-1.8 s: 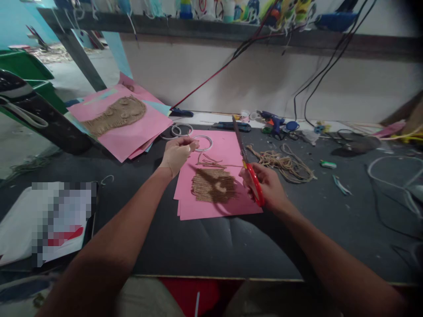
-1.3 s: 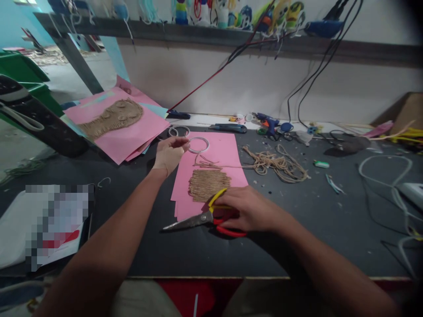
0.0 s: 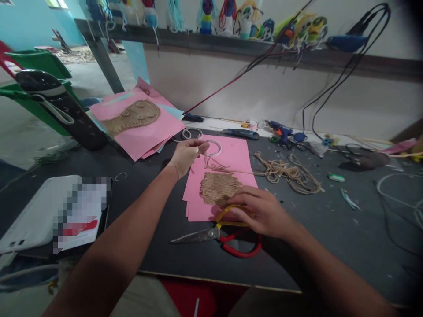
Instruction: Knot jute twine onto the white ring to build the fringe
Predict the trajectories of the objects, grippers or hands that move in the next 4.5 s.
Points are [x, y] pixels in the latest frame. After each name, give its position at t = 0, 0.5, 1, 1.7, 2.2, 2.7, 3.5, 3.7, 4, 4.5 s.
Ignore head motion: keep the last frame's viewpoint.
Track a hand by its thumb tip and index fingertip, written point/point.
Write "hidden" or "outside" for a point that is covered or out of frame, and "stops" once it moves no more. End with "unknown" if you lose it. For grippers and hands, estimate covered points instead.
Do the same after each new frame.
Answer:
jute twine strand: [233, 172] [233, 172] [233, 172] [233, 172] [233, 172] [233, 172] [220, 166] [217, 165] [219, 162] [216, 156]
left hand: [210, 145]/[208, 146] [225, 164]/[220, 163] [219, 153]/[213, 156] [221, 157]/[215, 158] [221, 156]/[215, 160] [217, 151]/[214, 157] [212, 148]/[210, 154] [212, 148]/[210, 154] [213, 149]/[210, 154] [218, 157]/[214, 158]
right hand: [234, 212]/[226, 208] [221, 180]/[212, 173] [218, 166]/[213, 167] [222, 166]/[214, 167] [223, 164]/[218, 166] [241, 140]/[238, 136] [231, 163]/[226, 163] [223, 172]/[218, 174] [224, 169]/[220, 172] [224, 166]/[217, 160]

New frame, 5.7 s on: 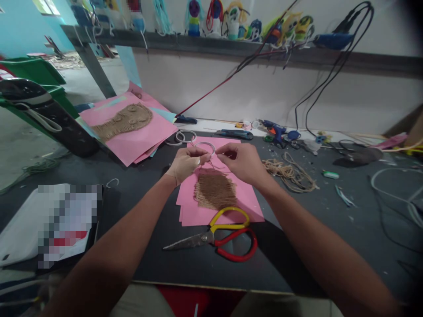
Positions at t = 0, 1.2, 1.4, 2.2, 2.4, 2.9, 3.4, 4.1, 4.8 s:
left hand: [212, 157]/[210, 157] [213, 159]/[212, 159] [212, 156]/[210, 158] [207, 148]/[204, 152] [207, 149]/[205, 154] [209, 163]/[208, 153] stops
right hand: [219, 155]/[215, 155] [212, 161]/[214, 157] [209, 162]/[217, 158] [218, 157]/[217, 157] [219, 157]/[220, 160] [221, 158]/[221, 160] [217, 161]/[216, 164] [219, 165]/[216, 165] [221, 165]/[217, 166]

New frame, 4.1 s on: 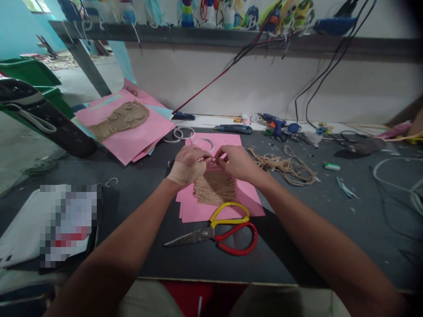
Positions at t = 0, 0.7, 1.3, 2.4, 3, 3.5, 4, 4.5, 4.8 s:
jute twine strand: [213, 158] [213, 157] [213, 158] [213, 156] [216, 158] [230, 156] [232, 152] [231, 150] [231, 146]
tangled bundle of jute twine: [286, 166] [286, 166] [286, 166] [286, 166] [286, 166] [292, 171] [292, 164] [287, 160] [282, 155]
left hand: [209, 159]/[212, 159] [209, 158]/[212, 158] [209, 159]/[211, 159] [208, 159]/[211, 158] [207, 157]/[206, 157] [206, 157]/[206, 158] [204, 155]/[203, 157] [200, 154]/[200, 155] [200, 154]/[200, 154]
right hand: [218, 161]/[215, 160] [220, 161]/[216, 161] [220, 162]/[216, 163] [217, 159]/[214, 159] [229, 159]/[227, 160] [271, 159]/[266, 158] [282, 150]/[278, 147] [283, 147]/[282, 146] [291, 135]/[293, 136]

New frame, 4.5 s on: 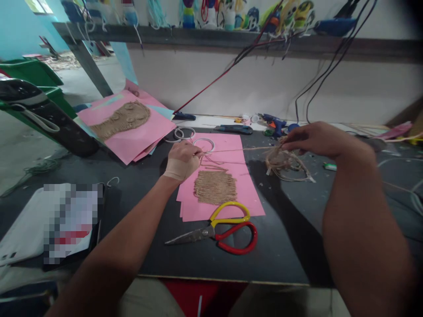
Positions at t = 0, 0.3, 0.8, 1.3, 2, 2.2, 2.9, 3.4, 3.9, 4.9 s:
jute twine strand: [231, 151] [231, 146] [230, 148] [222, 162] [210, 154] [211, 155] [207, 154] [208, 156] [208, 156] [209, 152]
tangled bundle of jute twine: [286, 160] [281, 155] [295, 153] [283, 153] stops
left hand: [201, 154]/[201, 155] [200, 154]/[200, 154] [198, 152]/[200, 154] [210, 154]/[208, 156] [208, 154]/[209, 155] [209, 154]/[209, 155] [207, 146]/[207, 148] [211, 155]/[210, 153] [213, 153]/[210, 154] [207, 148]/[205, 153]
right hand: [283, 147]/[282, 146] [291, 135]/[293, 137] [318, 138]/[322, 137] [260, 134]/[258, 131] [213, 158]/[210, 157] [216, 157]/[213, 157] [211, 156]/[215, 156] [209, 156]/[213, 157] [209, 156]/[211, 154] [213, 154]/[215, 154]

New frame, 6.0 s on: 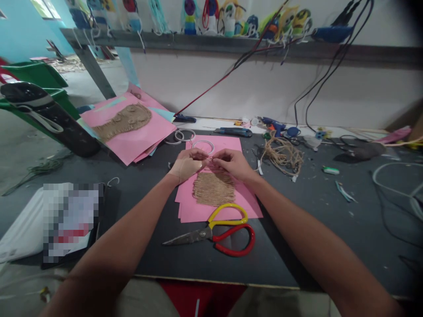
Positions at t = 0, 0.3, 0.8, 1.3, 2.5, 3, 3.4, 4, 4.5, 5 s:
scissors with red and yellow handles: [210, 232] [210, 232] [210, 232] [210, 232] [210, 232] [210, 232] [210, 232] [210, 234] [243, 162] [229, 177]
jute twine strand: [210, 158] [209, 158] [209, 155] [210, 156] [212, 158] [223, 155] [226, 161] [223, 163] [218, 158] [209, 154]
left hand: [211, 164]/[208, 159] [211, 165]/[210, 159] [206, 159]/[207, 156] [208, 159]/[208, 157] [207, 161]/[211, 160] [206, 159]/[208, 157] [208, 160]/[209, 158] [207, 160]/[209, 158] [206, 155]/[207, 155] [205, 151]/[204, 152]
right hand: [212, 161]/[213, 159] [212, 161]/[212, 157] [214, 158]/[213, 155] [213, 158]/[213, 156] [215, 160]/[214, 156] [240, 156]/[241, 153] [258, 164]/[259, 154] [231, 243]/[212, 226] [249, 163]/[236, 174] [232, 173]/[228, 193]

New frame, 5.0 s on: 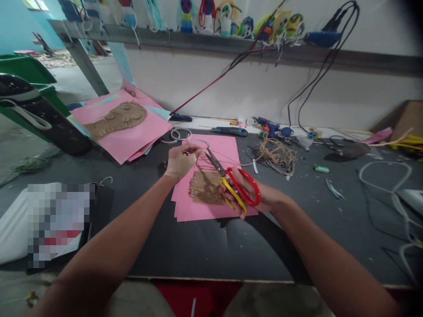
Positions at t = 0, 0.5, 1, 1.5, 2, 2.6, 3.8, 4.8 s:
right hand: [228, 171]/[224, 192] [228, 168]/[223, 190] [225, 169]/[223, 191] [224, 170]/[222, 191] [222, 171]/[223, 191] [220, 174]/[226, 192] [219, 176]/[229, 195] [227, 169]/[228, 190]

